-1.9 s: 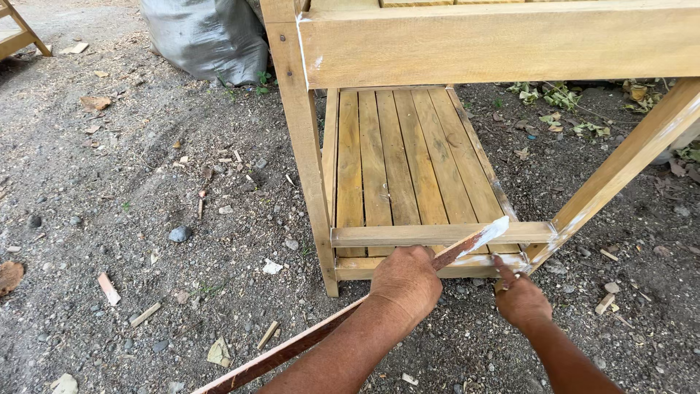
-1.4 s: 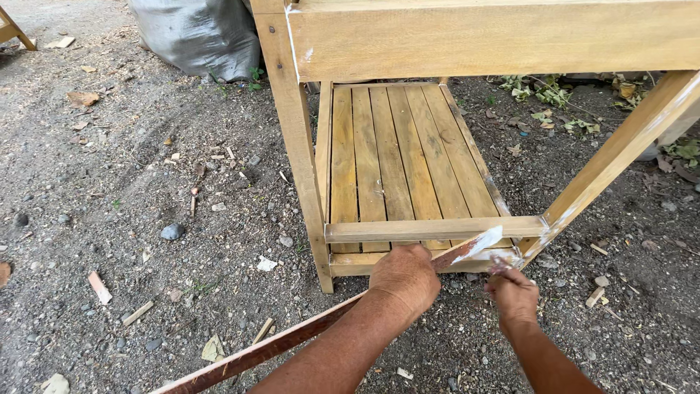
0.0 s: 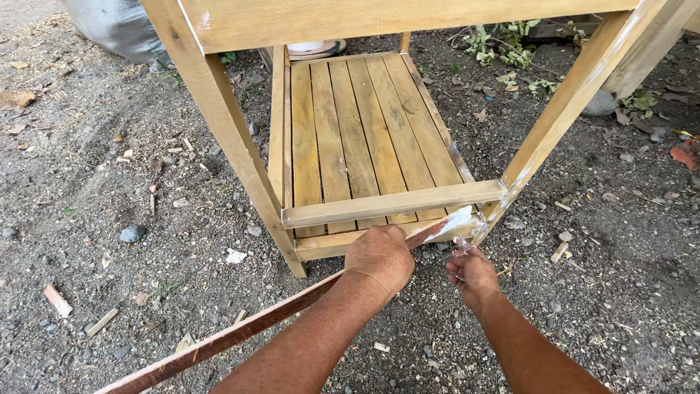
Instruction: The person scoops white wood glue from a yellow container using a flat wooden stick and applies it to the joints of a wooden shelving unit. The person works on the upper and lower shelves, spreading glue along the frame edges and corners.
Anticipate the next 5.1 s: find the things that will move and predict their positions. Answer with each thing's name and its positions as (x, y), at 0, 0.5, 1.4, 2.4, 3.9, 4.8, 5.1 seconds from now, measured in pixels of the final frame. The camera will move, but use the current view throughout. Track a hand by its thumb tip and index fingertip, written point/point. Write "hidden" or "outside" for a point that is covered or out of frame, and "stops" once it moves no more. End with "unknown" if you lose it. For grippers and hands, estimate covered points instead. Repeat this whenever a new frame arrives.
left hand: (400, 250)/(394, 244) (397, 253)/(390, 247) (401, 253)/(391, 246) (399, 254)/(394, 253) (400, 259)/(395, 255) (397, 263)/(386, 254) (396, 261)/(388, 257)
right hand: (455, 250)/(452, 239) (451, 257)/(457, 240) (429, 257)/(432, 243) (418, 261)/(431, 244) (425, 256)/(435, 240) (440, 248)/(456, 231) (439, 256)/(466, 230)

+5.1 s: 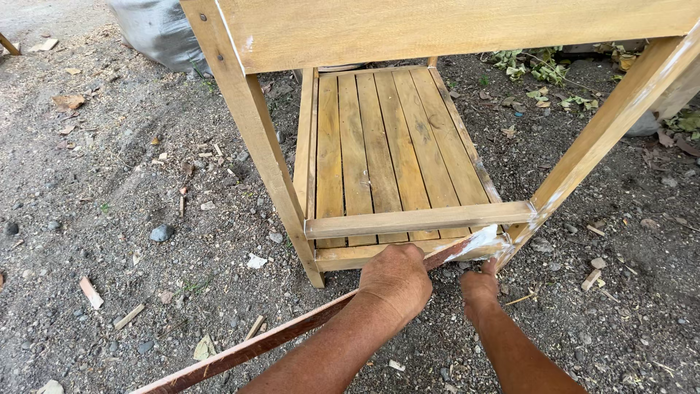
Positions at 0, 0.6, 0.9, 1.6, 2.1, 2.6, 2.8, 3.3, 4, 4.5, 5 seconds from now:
long flat wooden stick with glue on its tip: (327, 313) (319, 315) (317, 318) (319, 318) (329, 318) (315, 320) (316, 320) (317, 321) stops
left hand: (417, 280)/(408, 274) (413, 284)/(400, 273) (407, 285)/(398, 277) (415, 288)/(399, 276) (421, 287)/(409, 279) (407, 284)/(397, 274) (412, 288)/(398, 277) (411, 289)/(399, 281) (414, 289)/(401, 279) (411, 295)/(403, 292) (413, 292)/(402, 285)
right hand: (460, 275)/(490, 250) (451, 277)/(462, 262) (459, 260)/(470, 250) (452, 261)/(487, 240) (446, 269)/(482, 246) (466, 265)/(479, 246) (453, 269)/(463, 255) (465, 282)/(476, 262) (448, 274)/(467, 255) (442, 275)/(446, 264) (486, 266)/(516, 260)

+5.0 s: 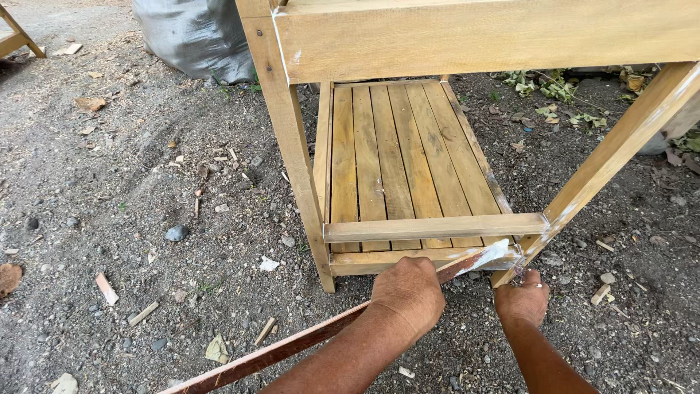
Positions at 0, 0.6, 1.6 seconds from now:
right hand: (497, 276)/(527, 271) (500, 268)/(525, 252) (498, 288)/(516, 248)

